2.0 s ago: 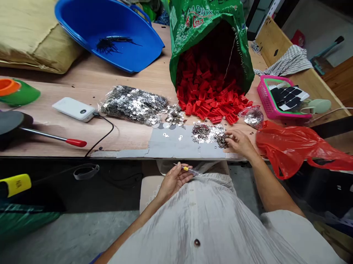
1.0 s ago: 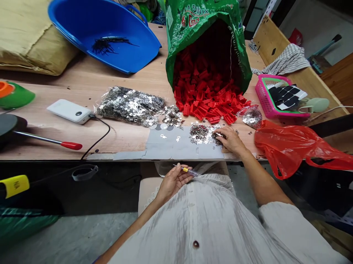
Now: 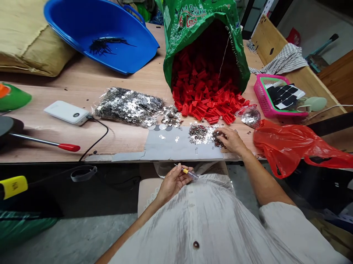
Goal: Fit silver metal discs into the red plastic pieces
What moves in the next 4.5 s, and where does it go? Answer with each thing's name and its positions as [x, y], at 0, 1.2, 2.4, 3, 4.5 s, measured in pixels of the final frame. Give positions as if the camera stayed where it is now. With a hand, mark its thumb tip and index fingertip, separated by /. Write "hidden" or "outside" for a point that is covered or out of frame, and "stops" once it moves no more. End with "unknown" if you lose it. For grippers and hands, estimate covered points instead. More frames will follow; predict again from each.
left hand: [182, 164]/[186, 168] [209, 138]/[210, 137] [204, 140]/[204, 141] stops

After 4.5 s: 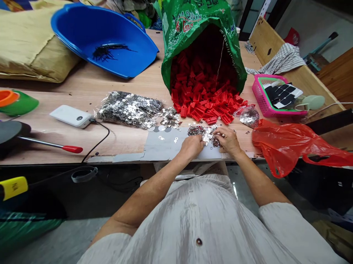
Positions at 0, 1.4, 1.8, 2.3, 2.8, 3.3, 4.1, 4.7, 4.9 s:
small pile of silver metal pieces: [209, 136] [210, 134] [213, 134] [212, 135] [211, 135] [211, 134] [214, 135] stops
left hand: [203, 142]/[202, 143] [207, 144]/[207, 144] [209, 138]/[212, 134] [207, 139]/[207, 140] [204, 144]/[205, 142] [208, 145]/[208, 144] [208, 138]/[208, 138] [213, 144]/[214, 144] [212, 144]/[212, 143]
right hand: [215, 135]/[212, 135] [215, 139]/[215, 138] [215, 140]/[214, 139] [216, 140]/[215, 140] [217, 141]/[217, 141] [218, 142]/[218, 143] [221, 140]/[220, 140] [231, 141]/[227, 139] [230, 144]/[227, 139]

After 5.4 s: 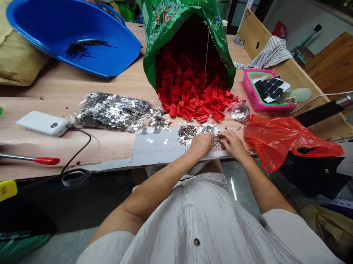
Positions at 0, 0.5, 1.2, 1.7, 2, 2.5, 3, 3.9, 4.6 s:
left hand: [212, 142]/[214, 139] [213, 139]/[213, 138] [215, 136]/[215, 137] [195, 137]/[198, 138] [193, 140]/[195, 142] [218, 156]/[223, 153] [217, 153]/[218, 149] [215, 137]/[215, 138] [207, 145]/[209, 144]
right hand: [222, 140]/[218, 135] [224, 138]/[219, 133] [223, 138]/[220, 136] [224, 134]/[220, 134] [227, 135]/[224, 134] [224, 138]/[222, 138] [224, 139]/[223, 138] [225, 145]/[224, 144] [224, 138]/[221, 137]

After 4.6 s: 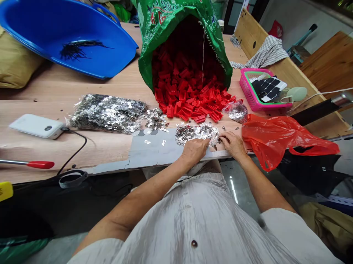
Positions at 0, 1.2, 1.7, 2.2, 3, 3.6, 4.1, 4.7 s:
small silver metal disc: hidden hidden hidden [210, 146] [206, 144] [204, 144] [200, 142] [199, 143]
left hand: [205, 145]/[207, 144] [214, 142]/[215, 142] [214, 142]/[216, 138] [206, 149]/[209, 148] [202, 150]/[200, 152] [199, 150]/[196, 152] [195, 148]/[195, 150] [193, 147]/[190, 151]
right hand: [222, 138]/[219, 137] [225, 140]/[223, 140] [222, 141]/[219, 135] [212, 149]/[210, 142] [207, 144]/[207, 142] [207, 145]/[207, 144] [203, 142]/[201, 142] [202, 143]/[204, 140]

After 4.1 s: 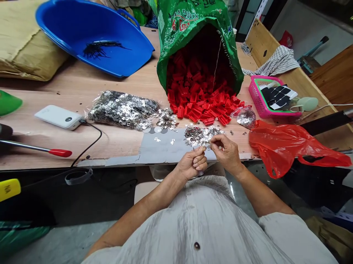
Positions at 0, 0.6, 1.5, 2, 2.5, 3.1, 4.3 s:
small silver metal disc: [210, 143] [209, 144] [200, 148] [199, 147] [200, 151] [201, 145] [199, 148]
left hand: [204, 149]/[204, 151] [202, 148]/[199, 151] [200, 150]/[200, 153] [199, 148]/[197, 150] [200, 150]/[197, 154] [198, 150]/[197, 153] [198, 151]/[199, 149]
right hand: [213, 144]/[211, 143] [212, 144]/[214, 142] [201, 149]/[202, 147] [203, 148]/[203, 143] [200, 150]/[203, 148] [204, 144]/[201, 144] [200, 149]/[200, 145]

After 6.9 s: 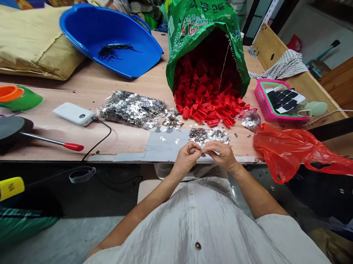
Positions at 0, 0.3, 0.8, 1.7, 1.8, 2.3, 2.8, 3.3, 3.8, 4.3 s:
small pile of silver metal pieces: [210, 135] [210, 135] [210, 135] [208, 136] [208, 135] [209, 138] [207, 138] [215, 139] [219, 138] [219, 139]
small silver metal disc: [202, 152] [210, 148] [213, 152] hidden hidden hidden hidden hidden hidden hidden
left hand: [203, 151]/[200, 150] [201, 151]/[201, 150] [200, 154]/[203, 152] [206, 154]/[207, 154] [208, 154]/[208, 154] [204, 153]/[206, 147] [199, 151]/[202, 145] [209, 139]/[211, 137] [216, 135]/[216, 134] [215, 134]/[215, 134]
right hand: [206, 151]/[203, 154] [212, 148]/[210, 148] [216, 154]/[214, 155] [212, 145]/[212, 144] [211, 144]/[211, 144] [216, 135]/[214, 132] [214, 136]/[212, 136] [220, 134]/[218, 132] [224, 132]/[222, 133] [225, 139]/[222, 137]

